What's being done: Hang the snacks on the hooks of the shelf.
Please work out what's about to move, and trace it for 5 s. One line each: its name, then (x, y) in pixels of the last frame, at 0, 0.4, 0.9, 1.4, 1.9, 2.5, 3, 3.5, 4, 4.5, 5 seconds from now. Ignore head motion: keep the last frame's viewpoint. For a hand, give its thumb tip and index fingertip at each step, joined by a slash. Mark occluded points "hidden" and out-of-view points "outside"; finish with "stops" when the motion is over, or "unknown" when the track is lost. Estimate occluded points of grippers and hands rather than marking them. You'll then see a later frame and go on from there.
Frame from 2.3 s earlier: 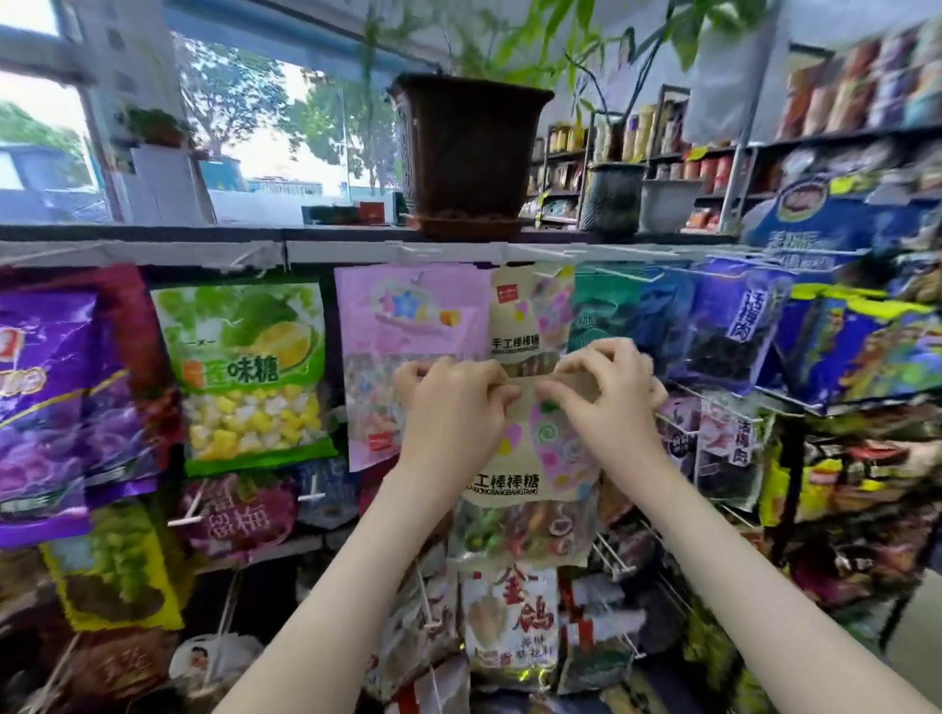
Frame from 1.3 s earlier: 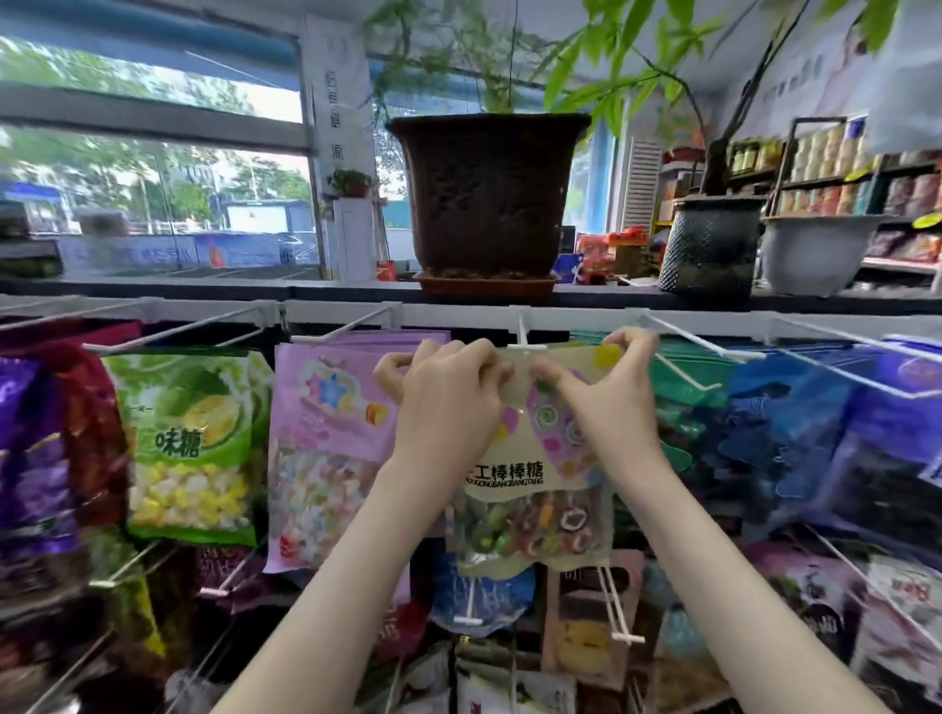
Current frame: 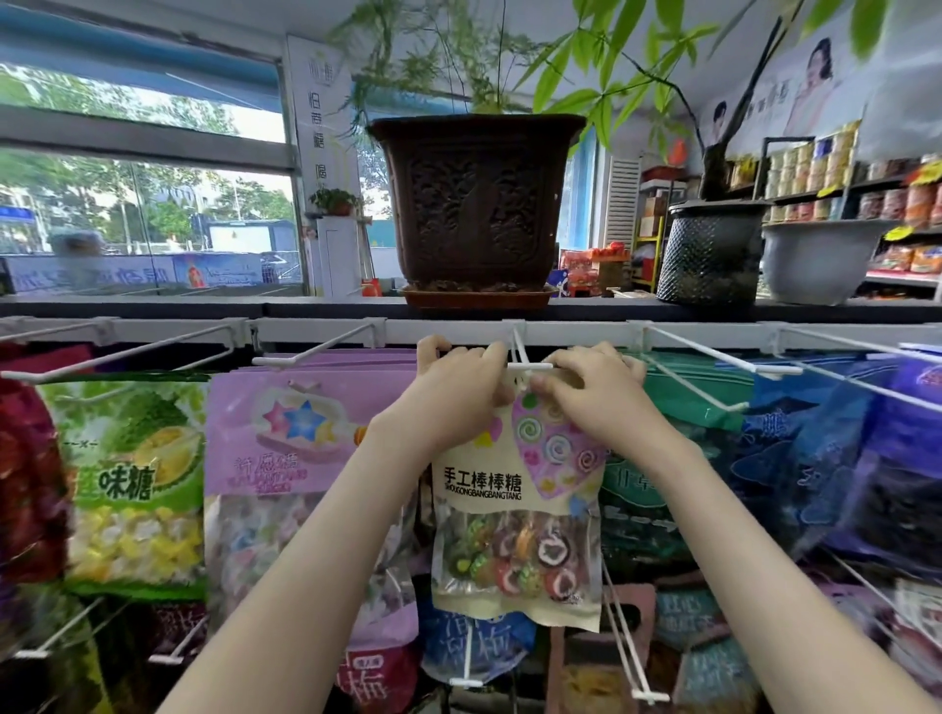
cream lollipop bag: (520, 498) (529, 529) (515, 507) (505, 492) stops
lilac star candy bag: (294, 501) (294, 501) (294, 501) (320, 502) (328, 502) (338, 505) (356, 499) (344, 503) (344, 500) (337, 482) (367, 467)
left hand: (494, 378)/(496, 370) (510, 379)/(497, 384) (444, 412)/(466, 387) (257, 436)/(238, 418) (286, 432)/(277, 412) (324, 401)/(322, 315) (333, 398)/(353, 360) (342, 380)/(346, 365) (332, 375)/(332, 342) (303, 531)/(289, 461) (289, 554)/(285, 573)
right hand: (527, 367)/(537, 380) (531, 367)/(536, 390) (535, 378)/(548, 363) (364, 464)/(427, 418) (357, 447)/(373, 432) (353, 405)/(381, 316) (354, 401)/(379, 347) (340, 380)/(352, 371) (349, 376)/(359, 374) (346, 484)/(361, 438) (374, 555)/(427, 530)

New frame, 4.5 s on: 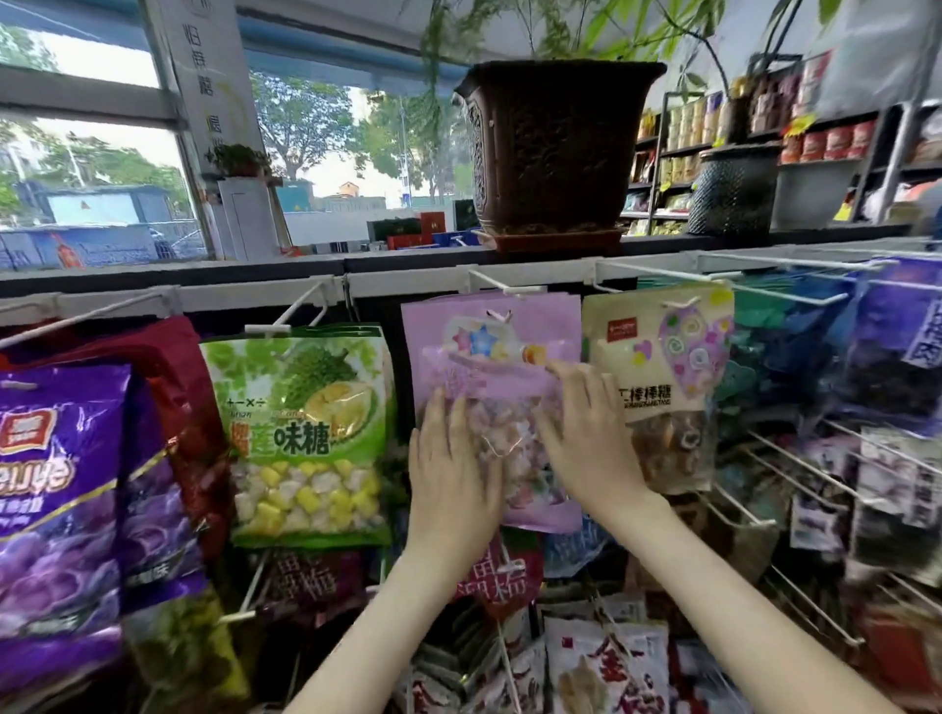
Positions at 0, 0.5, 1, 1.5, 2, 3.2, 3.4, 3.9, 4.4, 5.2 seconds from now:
green durian candy bag: (302, 437) (302, 437) (302, 437) (302, 437) (311, 442) (308, 451) (309, 454) (268, 453) (184, 464) (184, 464)
left hand: (497, 453)/(461, 398) (472, 479)/(459, 500) (483, 542)/(479, 516) (471, 548)/(449, 532) (288, 438)/(264, 408) (305, 372)/(291, 355) (301, 372)/(283, 355) (58, 412)/(88, 382) outside outside
right hand: (537, 404)/(547, 362) (551, 465)/(577, 441) (557, 501)/(555, 501) (550, 506)/(555, 505) (408, 451)/(412, 394) (310, 330)/(309, 349) (306, 331)/(311, 342) (267, 400)/(289, 349) (8, 504)/(143, 387) (79, 429)/(120, 310)

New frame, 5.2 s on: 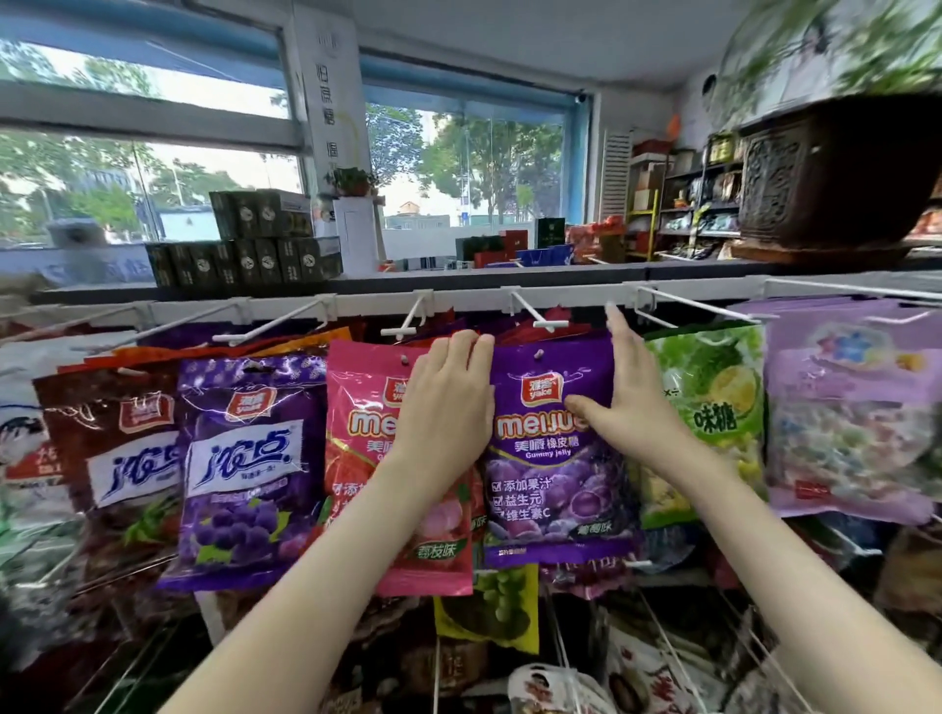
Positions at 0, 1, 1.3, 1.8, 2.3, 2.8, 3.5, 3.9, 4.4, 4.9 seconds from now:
purple Meijue grape gummy bag: (556, 449) (557, 454) (552, 456) (573, 464) (560, 459) stops
pink Meijue lychee gummy bag: (400, 464) (403, 469) (411, 467) (411, 473) (421, 471) stops
left hand: (484, 397)/(477, 346) (452, 367)/(458, 364) (453, 355)/(461, 352) (449, 356)/(463, 359) (477, 331)/(482, 312) (521, 388)/(498, 308) (530, 389)/(510, 330) (544, 372)/(521, 355) (535, 366)/(492, 303) (614, 466)/(530, 362)
right hand: (561, 393)/(605, 301) (527, 351)/(510, 335) (492, 360)/(491, 347) (509, 371)/(508, 358) (493, 373)/(498, 348) (570, 333)/(527, 301) (536, 313)/(530, 331) (541, 333)/(540, 353) (551, 377)/(537, 336) (572, 382)/(576, 320)

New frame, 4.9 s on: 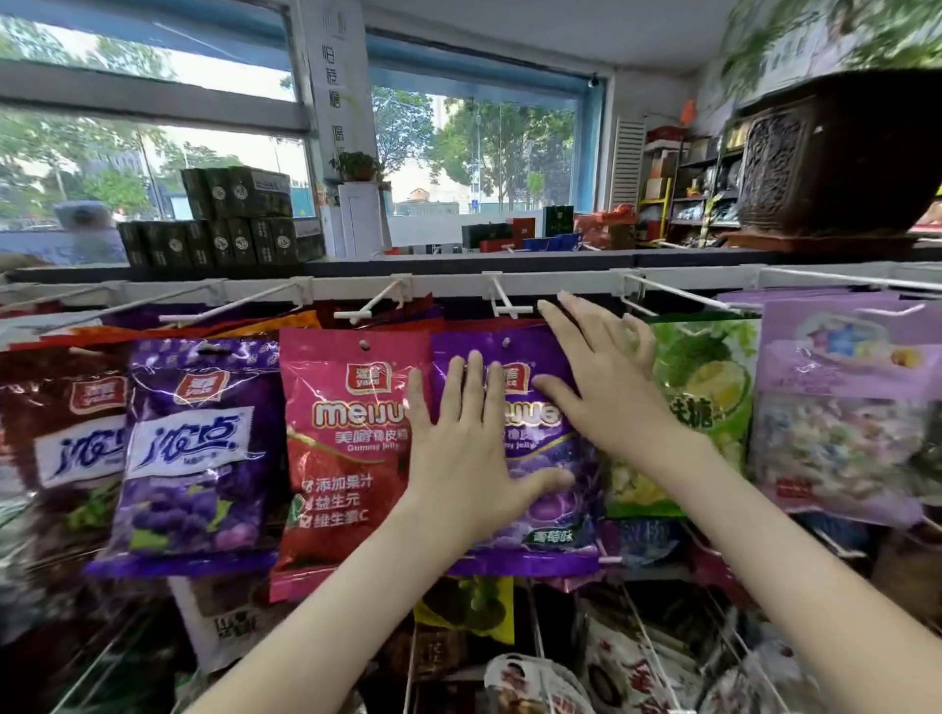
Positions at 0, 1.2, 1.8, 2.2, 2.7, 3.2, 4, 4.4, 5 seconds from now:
pink Meijue lychee gummy bag: (350, 456) (356, 454) (311, 458) (364, 457) (361, 459) (351, 458) (375, 457) (383, 459) (371, 448)
left hand: (574, 460)/(495, 349) (365, 455)/(343, 390) (280, 384)/(275, 336) (340, 376)/(327, 312) (354, 399)/(343, 328) (350, 407)/(324, 322) (372, 383)/(382, 275) (376, 383)/(389, 289) (384, 367)/(385, 329)
right hand: (541, 371)/(547, 305) (422, 473)/(420, 418) (399, 375)/(415, 319) (375, 359)/(419, 303) (382, 364)/(414, 359) (391, 395)/(414, 364) (434, 296)/(412, 279) (407, 305)/(403, 317) (376, 331)/(377, 348)

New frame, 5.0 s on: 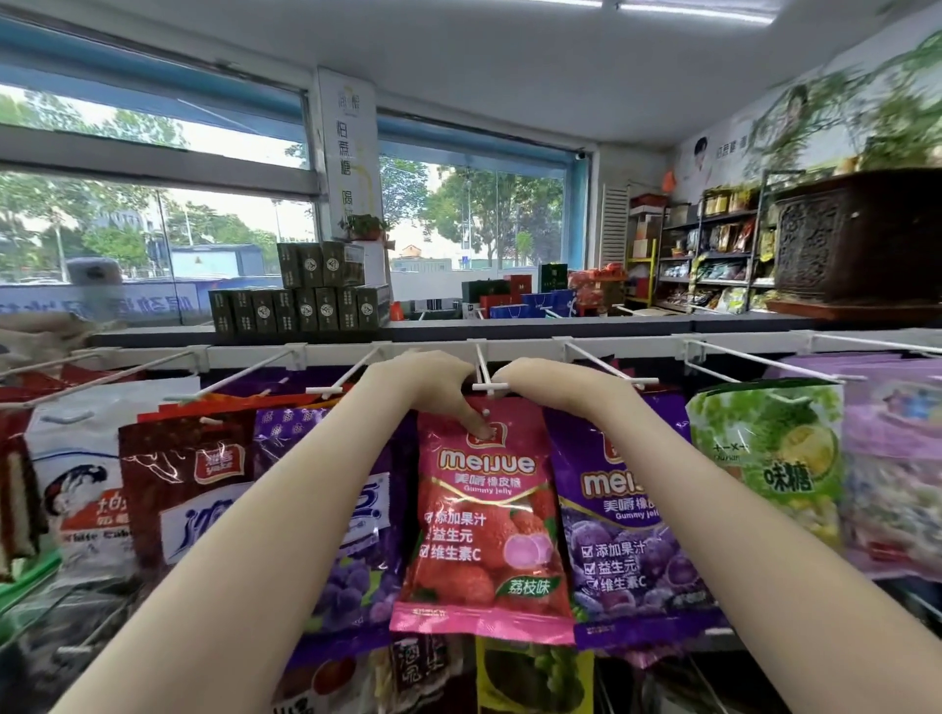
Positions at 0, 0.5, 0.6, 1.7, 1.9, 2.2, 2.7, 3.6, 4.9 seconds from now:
purple grape candy bag with white label: (336, 527) (336, 527) (336, 527) (319, 531) (322, 530) (312, 529) (242, 521) (242, 521) (320, 526)
dark red candy bag with white label: (188, 515) (188, 515) (188, 515) (188, 515) (188, 515) (193, 513) (214, 526) (214, 513) (216, 523)
left hand: (493, 432)/(480, 394) (484, 469)/(452, 420) (481, 491)/(458, 445) (355, 482)/(341, 428) (282, 489)/(248, 438) (260, 496)/(253, 450) (167, 468)/(126, 430) (173, 439)/(154, 422) (331, 443)/(337, 387)
right hand: (484, 397)/(481, 414) (510, 426)/(511, 384) (502, 457)/(505, 402) (436, 528)/(434, 447) (400, 516)/(404, 439) (318, 529)/(333, 448) (183, 487)/(203, 421) (276, 461)/(247, 413) (359, 433)/(406, 379)

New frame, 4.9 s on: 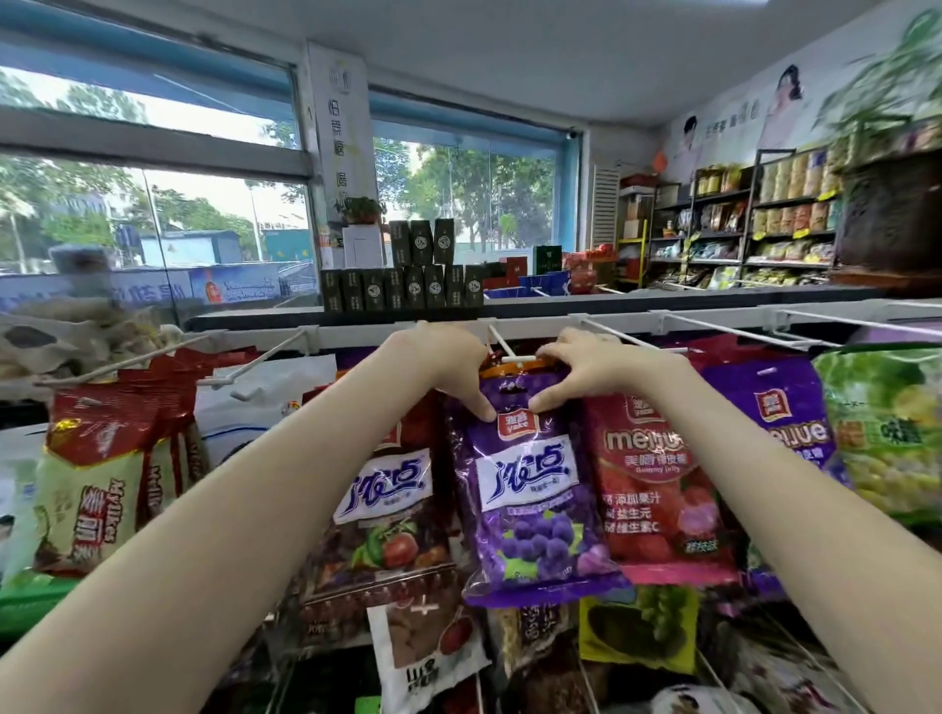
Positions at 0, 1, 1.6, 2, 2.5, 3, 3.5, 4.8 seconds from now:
purple grape candy bag with white label: (530, 486) (528, 486) (528, 494) (527, 491) (530, 497) (526, 495) (509, 490) (513, 477)
dark red candy bag with white label: (383, 493) (383, 493) (383, 493) (383, 493) (383, 493) (383, 493) (383, 493) (406, 486)
left hand: (499, 412)/(481, 360) (489, 363)/(468, 347) (478, 376)/(473, 358) (487, 367)/(483, 354) (469, 351)/(483, 351) (470, 356)/(477, 359) (490, 379)/(466, 352) (390, 448)/(350, 397)
right hand: (521, 403)/(536, 352) (537, 352)/(519, 344) (516, 362)/(513, 356) (521, 339)/(519, 350) (516, 347)/(505, 360) (508, 354)/(518, 367) (487, 361)/(505, 370) (425, 446)/(423, 395)

